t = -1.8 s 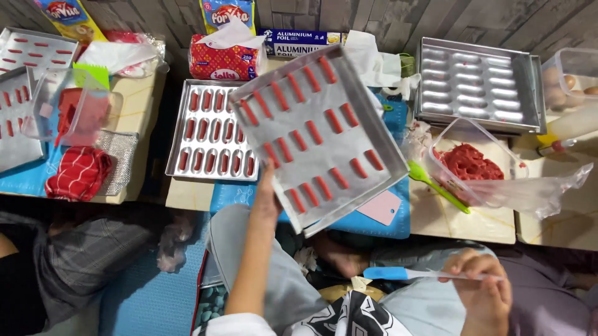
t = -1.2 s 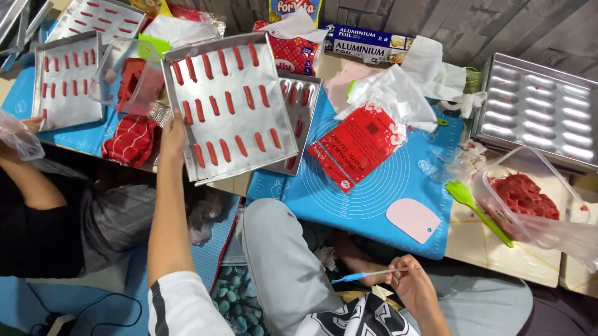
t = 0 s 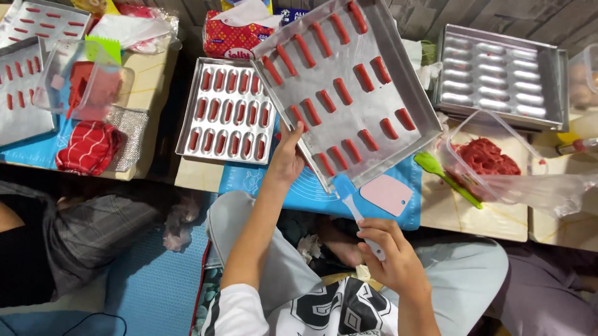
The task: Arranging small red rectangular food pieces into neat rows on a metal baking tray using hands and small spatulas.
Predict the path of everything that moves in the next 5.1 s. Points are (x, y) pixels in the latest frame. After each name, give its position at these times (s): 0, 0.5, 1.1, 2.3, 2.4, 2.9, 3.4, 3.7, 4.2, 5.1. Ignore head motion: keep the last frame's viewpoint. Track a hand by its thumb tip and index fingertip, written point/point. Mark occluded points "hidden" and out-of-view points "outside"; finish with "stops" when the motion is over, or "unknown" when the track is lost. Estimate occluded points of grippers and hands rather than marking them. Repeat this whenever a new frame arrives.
flat metal tray with red dough strips: (346, 91) (350, 100) (359, 106) (277, 96) (241, 106) (212, 120) (225, 117) stops
blue spatula with clear handle: (357, 215) (357, 214) (377, 213) (409, 212) (400, 210) (359, 203) (386, 198) (419, 188) (443, 187) (448, 182)
red packet of plastic gloves: (300, 135) (300, 135) (300, 135) (300, 135) (300, 135) (300, 135) (300, 135) (300, 135) (344, 120) (383, 30)
left hand: (301, 127)/(293, 105) (319, 137)/(308, 112) (318, 133)/(311, 111) (221, 109)/(226, 103) (176, 110)/(177, 106) (155, 105)/(160, 104) (176, 97)/(176, 95) (242, 94)/(245, 79) (314, 125)/(324, 92) (328, 81)/(345, 69)
right hand: (359, 243)/(361, 234) (353, 240)/(355, 227) (376, 238)/(379, 229) (415, 235)/(419, 228) (407, 230)/(409, 225) (362, 224)/(362, 215) (384, 216)/(385, 206) (414, 192)/(418, 185) (439, 189)/(440, 188) (444, 183)/(444, 184)

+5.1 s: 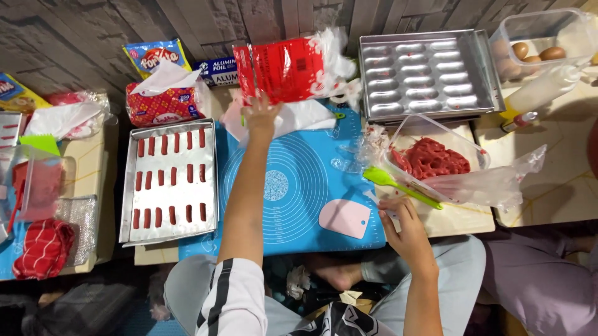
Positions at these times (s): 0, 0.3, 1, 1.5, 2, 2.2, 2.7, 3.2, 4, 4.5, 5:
blue spatula with clear handle: (383, 207) (396, 216) (414, 219) (414, 210) (415, 214) (414, 213) (410, 210) (404, 213) (390, 207) stops
red packet of plastic gloves: (288, 70) (287, 81) (281, 91) (284, 110) stops
empty metal mould tray with oval cavities: (417, 74) (417, 74) (417, 74) (417, 74) (424, 56) (397, 44) (251, 184) (288, 178) (296, 188) (299, 187) (293, 187)
crumpled white tissue: (349, 92) (349, 92) (349, 92) (349, 92) (349, 92) (349, 92) (349, 92) (349, 92) (349, 92) (345, 108) (275, 139)
left hand: (266, 118)/(280, 102) (268, 137)/(285, 114) (306, 137)/(320, 116) (372, 100)/(361, 101) (371, 65)/(368, 68) (328, 77)/(323, 78) (237, 245)/(230, 234) (309, 247)/(299, 240) (240, 183)/(242, 170) (245, 185)/(253, 167) (240, 184)/(250, 164)
right hand: (379, 210)/(380, 210) (397, 229)/(397, 218) (419, 251)/(420, 230) (421, 242)/(422, 219) (424, 245)/(423, 220) (423, 243)/(422, 221) (423, 242)/(429, 221) (416, 242)/(421, 222) (353, 160)/(352, 153) (350, 112)/(349, 105) (280, 135)/(272, 132)

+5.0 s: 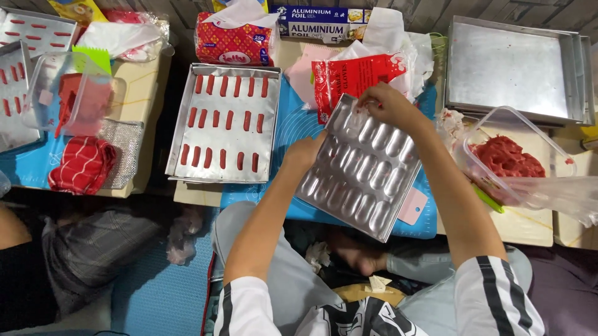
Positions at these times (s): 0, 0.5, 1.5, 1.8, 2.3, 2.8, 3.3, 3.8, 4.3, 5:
crumpled white tissue: (361, 112) (341, 113) (324, 141) (321, 150) (315, 192) (366, 154) (348, 107) (340, 135) (331, 167) (325, 200)
left hand: (310, 151)/(324, 134) (308, 152)/(320, 134) (305, 153)/(319, 128) (305, 155)/(317, 133) (312, 150)/(316, 134) (323, 125)/(324, 154) (320, 153)/(329, 137) (319, 155)/(323, 153) (318, 156)/(327, 136) (328, 136)/(324, 156)
right hand: (369, 109)/(361, 104) (338, 122)/(345, 102) (333, 146)/(327, 142) (331, 157)/(326, 153) (319, 202)/(315, 194) (373, 152)/(368, 152) (352, 113)/(350, 105) (353, 143)/(347, 138) (351, 172)/(346, 168) (340, 204)/(329, 199)

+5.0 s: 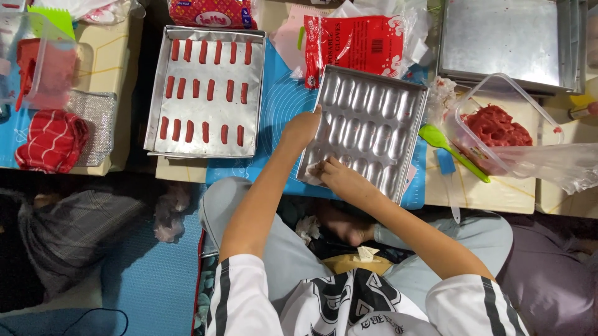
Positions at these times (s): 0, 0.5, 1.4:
crumpled white tissue: (315, 174) (331, 185) (349, 84)
left hand: (316, 105)/(313, 128) (311, 126)/(315, 114) (310, 127)/(318, 118)
right hand: (330, 177)/(319, 172) (337, 182)/(332, 182) (356, 90)/(351, 85)

